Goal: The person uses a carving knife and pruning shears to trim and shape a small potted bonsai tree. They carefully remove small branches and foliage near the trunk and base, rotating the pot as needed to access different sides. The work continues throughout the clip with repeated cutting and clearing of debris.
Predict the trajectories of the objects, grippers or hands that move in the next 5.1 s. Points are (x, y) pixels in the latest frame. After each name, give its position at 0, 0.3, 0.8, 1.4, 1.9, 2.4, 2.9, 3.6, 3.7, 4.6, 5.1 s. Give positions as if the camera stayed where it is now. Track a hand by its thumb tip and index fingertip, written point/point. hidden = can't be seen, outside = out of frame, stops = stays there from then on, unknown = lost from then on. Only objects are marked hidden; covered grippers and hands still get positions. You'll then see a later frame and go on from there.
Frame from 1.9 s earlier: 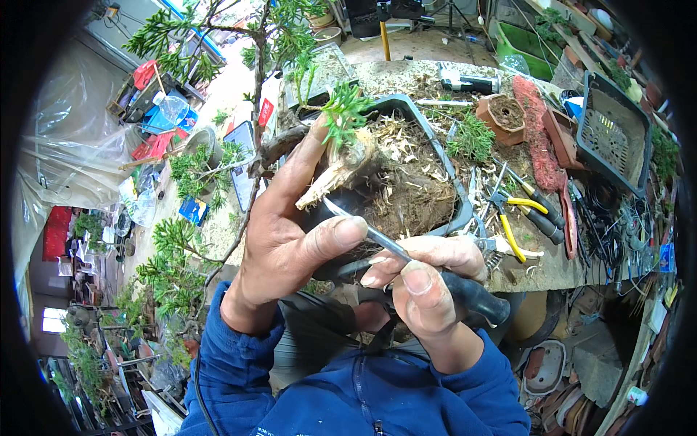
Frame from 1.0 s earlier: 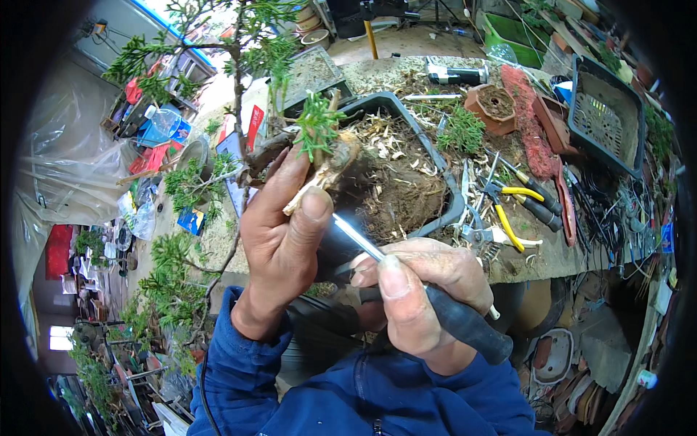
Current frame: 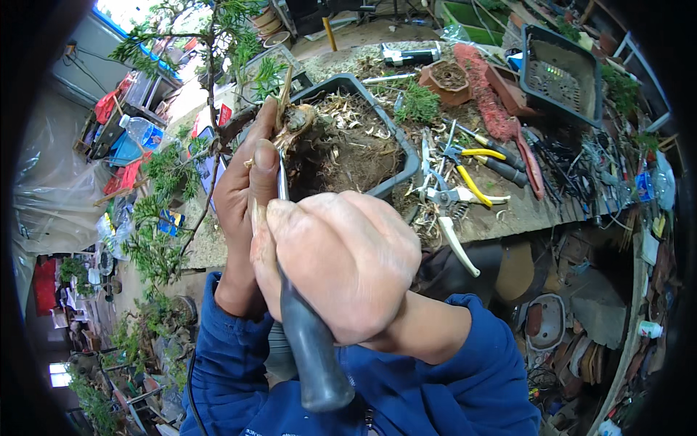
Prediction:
black-handled carving knife: (294, 294) (317, 309) (365, 288) (316, 336) (274, 254) (227, 213) (240, 187) (256, 180) (257, 180) (262, 186) (227, 207)
yellow-handled pliers: (464, 165) (464, 165) (464, 165) (464, 165) (461, 158) (474, 166) (512, 71) (360, 144) (356, 151) (365, 156) (368, 158)
bonsai tree in dark square pot: (321, 144) (312, 135) (312, 124) (315, 151) (323, 147) (304, 149) (303, 141) stops
left hand: (264, 142)/(266, 106) (278, 130)/(286, 94) (289, 137)/(296, 100) (292, 315)/(339, 309) (298, 232)/(289, 215) (251, 178)/(269, 171) (261, 152)/(279, 157) (286, 157)/(295, 166) (288, 156)/(296, 166) (292, 168)/(302, 173) (258, 174)/(258, 171)
right hand: (270, 237)/(285, 211) (259, 289)/(278, 280) (284, 256)/(305, 249) (344, 386)/(342, 377) (462, 177)/(467, 153) (464, 169)/(470, 146) (515, 56)/(487, 57) (341, 179)/(370, 184) (328, 173)/(371, 195) (363, 168)/(380, 160) (339, 178)/(384, 195)

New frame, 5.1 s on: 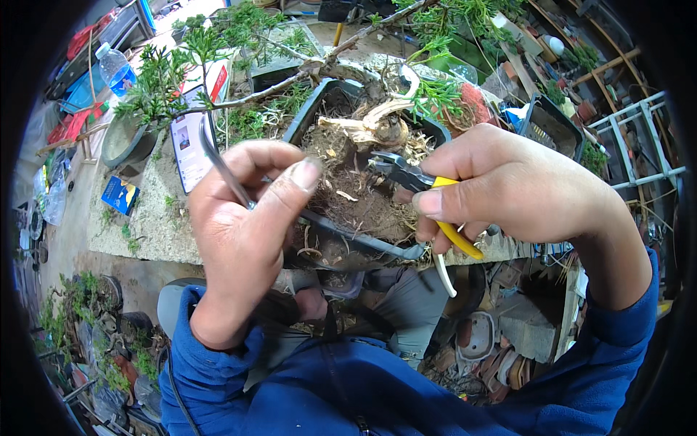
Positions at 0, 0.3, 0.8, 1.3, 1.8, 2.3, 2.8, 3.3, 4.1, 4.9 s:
black-handled carving knife: (246, 201) (241, 207) (270, 241) (275, 249) (305, 271) (296, 208) (285, 208) (278, 209) (330, 235) (350, 242)
yellow-handled pliers: (432, 190) (418, 192) (404, 222) (403, 203) (414, 215) (411, 187) (430, 211) (439, 202) (485, 200) hidden
bonsai tree in dark square pot: (362, 150) (353, 156) (359, 154) (359, 154) (362, 151) (376, 161) (375, 157) (378, 154) (392, 176) (392, 176)
left hand: (307, 170)/(297, 165) (279, 184)/(267, 161) (303, 216)/(285, 215) (319, 231)/(288, 227) (337, 201)/(323, 148) (353, 169)/(349, 138) (341, 165)/(340, 141) (335, 160)/(336, 138) (358, 189)/(346, 155) (373, 226)/(404, 193)
right hand: (420, 206)/(444, 228) (405, 194)/(412, 218) (403, 203)/(378, 221) (386, 198)/(387, 224) (380, 215)/(389, 232) (421, 203)/(427, 185) (389, 210)/(401, 243) (399, 216)/(439, 240) (478, 220)/(440, 149) (443, 276)/(445, 257)

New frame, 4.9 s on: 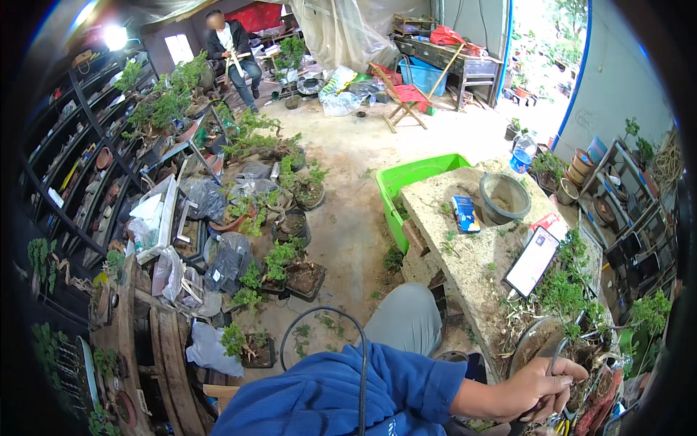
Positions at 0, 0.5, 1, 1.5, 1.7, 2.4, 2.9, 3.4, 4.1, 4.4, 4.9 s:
black-handled carving knife: (548, 376) (537, 390) (531, 384) (523, 386) (514, 384) (534, 430) (579, 420) (595, 401) (600, 401) (579, 414) (585, 413)
bonsai tree in dark square pot: (594, 376) (594, 376) (594, 376) (594, 376) (594, 376) (594, 376) (588, 356) (589, 355) (589, 354) (589, 359) (591, 361)
left hand: (567, 376)/(579, 376) (556, 401)/(563, 407) (550, 401)/(548, 413) (540, 404)/(539, 413) (534, 403)/(531, 415) (515, 384)/(535, 365) (566, 365)/(596, 319) (569, 378)/(608, 322) (570, 372)/(606, 326) (572, 373)/(605, 325) (569, 382)/(610, 316)
right hand: outside/(543, 429) outside/(527, 412) (486, 425)/(520, 399) (484, 419)/(511, 395) (482, 417)/(507, 394) outside/(538, 422) (587, 418)/(585, 408) (598, 393)/(594, 389) (597, 383)/(598, 382) (578, 397)/(586, 394) (586, 402)/(584, 401)

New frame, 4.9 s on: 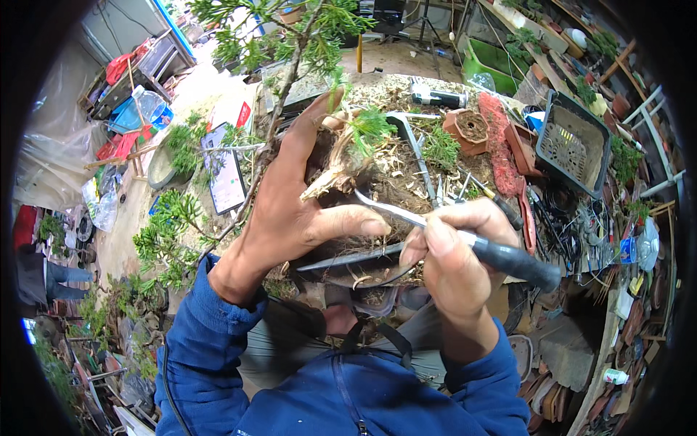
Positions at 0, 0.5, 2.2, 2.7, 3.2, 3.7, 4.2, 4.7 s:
black-handled carving knife: (457, 237) (459, 173) (449, 224) (432, 262) (445, 244) (437, 254) (449, 257) (429, 265)
left hand: (377, 226)/(333, 101) (375, 219)/(334, 110) (363, 227)/(315, 101) (360, 225)/(312, 105) (367, 228)/(315, 108) (370, 223)/(310, 99) (367, 237)/(310, 99) (365, 224)/(314, 100)
right hand: (433, 229)/(436, 222) (427, 172)/(426, 176) (414, 218)/(425, 210) (399, 236)/(400, 235) (418, 228)/(408, 230) (397, 229)/(398, 229) (419, 238)/(415, 239) (390, 236)/(391, 233)

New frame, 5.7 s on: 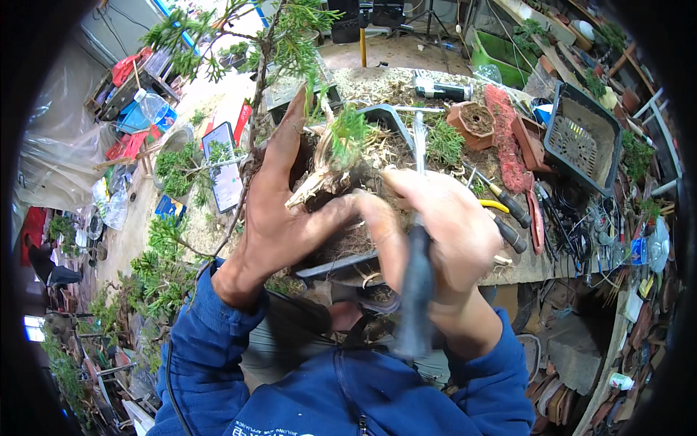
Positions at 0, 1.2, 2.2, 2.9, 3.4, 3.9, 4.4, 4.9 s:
black-handled carving knife: (418, 234) (426, 187) (441, 246) (428, 244) (392, 275) (379, 275) (371, 276) (375, 269)
left hand: (354, 197)/(302, 90) (349, 193)/(329, 81) (354, 203)/(323, 78) (357, 206)/(329, 88) (356, 217)/(327, 90) (342, 207)/(323, 88) (346, 215)/(322, 89) (356, 214)/(328, 89)
right hand: (377, 196)/(396, 173) (380, 168)/(393, 133) (454, 227)/(410, 205) (385, 250)/(376, 205) (367, 286)/(363, 229) (360, 275)/(360, 244) (358, 272)/(361, 250) (365, 267)/(367, 249)

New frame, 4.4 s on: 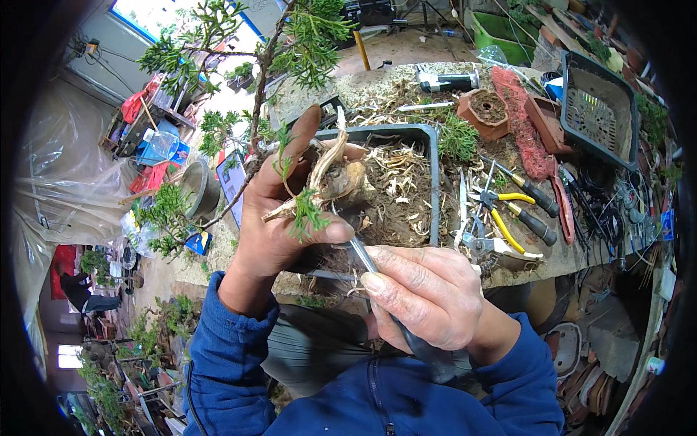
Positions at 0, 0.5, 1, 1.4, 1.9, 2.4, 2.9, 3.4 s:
black-handled carving knife: (387, 296) (390, 288) (404, 288) (450, 251) (380, 238) (448, 206) (366, 244) (543, 173)
bonsai tree in dark square pot: (351, 191) (348, 196) (349, 193) (345, 198) (342, 194) (357, 196) (339, 196) (356, 206)
left hand: (354, 238)/(314, 109) (365, 235)/(319, 107) (368, 226)/(314, 103) (373, 232)/(313, 102) (367, 214)/(310, 100) (363, 211)/(320, 102) (365, 209)/(324, 102) (346, 220)/(299, 130)
right hand: (375, 292)/(373, 272) (382, 286)/(379, 271) (388, 280)/(378, 271) (415, 242)/(421, 205) (374, 207)/(382, 202) (413, 160)/(414, 137) (372, 209)/(371, 195) (501, 144)/(509, 139)

